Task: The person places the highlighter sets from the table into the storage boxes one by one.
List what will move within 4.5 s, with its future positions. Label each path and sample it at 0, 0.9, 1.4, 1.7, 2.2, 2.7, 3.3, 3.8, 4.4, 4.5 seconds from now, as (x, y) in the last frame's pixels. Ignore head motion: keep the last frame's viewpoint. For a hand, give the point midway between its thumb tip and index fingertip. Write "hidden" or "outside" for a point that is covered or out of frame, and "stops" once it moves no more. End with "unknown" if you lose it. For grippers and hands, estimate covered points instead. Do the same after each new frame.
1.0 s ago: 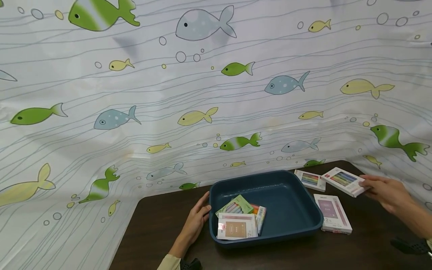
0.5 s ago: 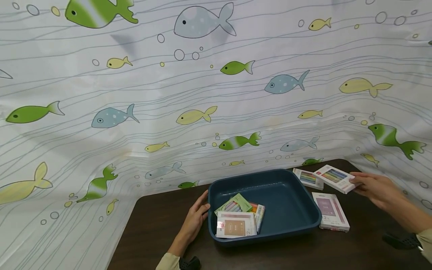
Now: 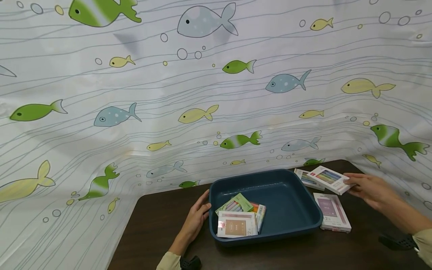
white box of multicolored highlighters: (334, 180) (324, 183) (320, 183) (313, 182) (307, 184) (298, 185) (286, 187) (281, 193) (283, 205) (283, 205)

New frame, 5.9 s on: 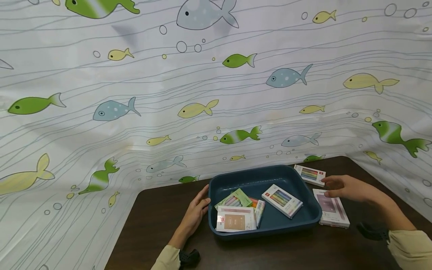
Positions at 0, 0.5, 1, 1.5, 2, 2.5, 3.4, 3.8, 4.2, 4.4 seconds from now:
white highlighter box with purple label: (331, 208) (331, 208) (331, 208) (329, 206) (329, 204) (328, 201) stops
right hand: (323, 190) (326, 199) (330, 202) (331, 202) (329, 197) (328, 193) (327, 190) stops

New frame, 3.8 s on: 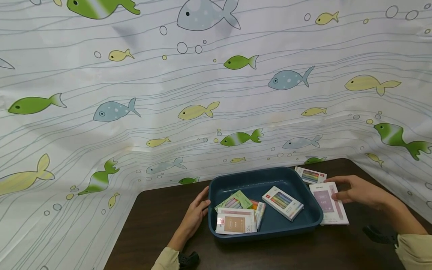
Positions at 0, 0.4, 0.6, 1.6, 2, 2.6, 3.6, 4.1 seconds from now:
white highlighter box with purple label: (329, 203) (330, 202) (330, 202) (336, 196) (337, 195) (336, 193) (335, 191) (329, 191)
right hand: (328, 191) (328, 190) (329, 189) (333, 183) (335, 182) (335, 180) (334, 178) (330, 177)

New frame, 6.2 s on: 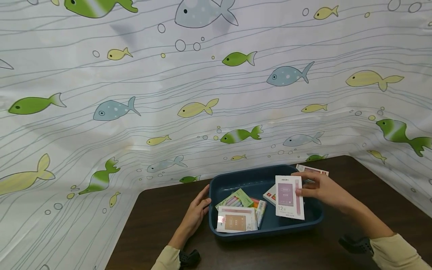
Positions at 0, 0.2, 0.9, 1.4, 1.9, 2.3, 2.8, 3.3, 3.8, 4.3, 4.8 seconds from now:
right hand: (292, 184) (290, 186) (288, 189) (295, 181) (295, 184) (298, 177) (306, 161) (313, 165) (322, 168) (321, 173) (320, 175)

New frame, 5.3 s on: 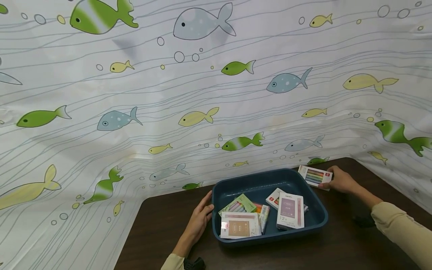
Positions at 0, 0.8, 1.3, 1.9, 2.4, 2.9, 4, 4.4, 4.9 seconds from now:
white box of rainbow highlighters: (315, 177) (318, 183) (319, 185) (321, 180) (320, 174) (318, 171) (309, 171) (305, 174) (299, 175)
right hand: (324, 180) (330, 181) (331, 183) (334, 179) (335, 173) (332, 171) (323, 170) (319, 172) (313, 173)

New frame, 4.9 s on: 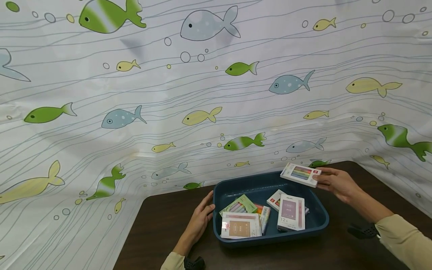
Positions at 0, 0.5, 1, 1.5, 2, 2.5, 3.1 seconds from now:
white box of rainbow highlighters: (300, 175) (296, 176) (288, 179) (281, 183) (273, 186) (272, 192) (269, 192)
right hand: (314, 173) (308, 172) (301, 175) (292, 179) (284, 180) (280, 185) (282, 179)

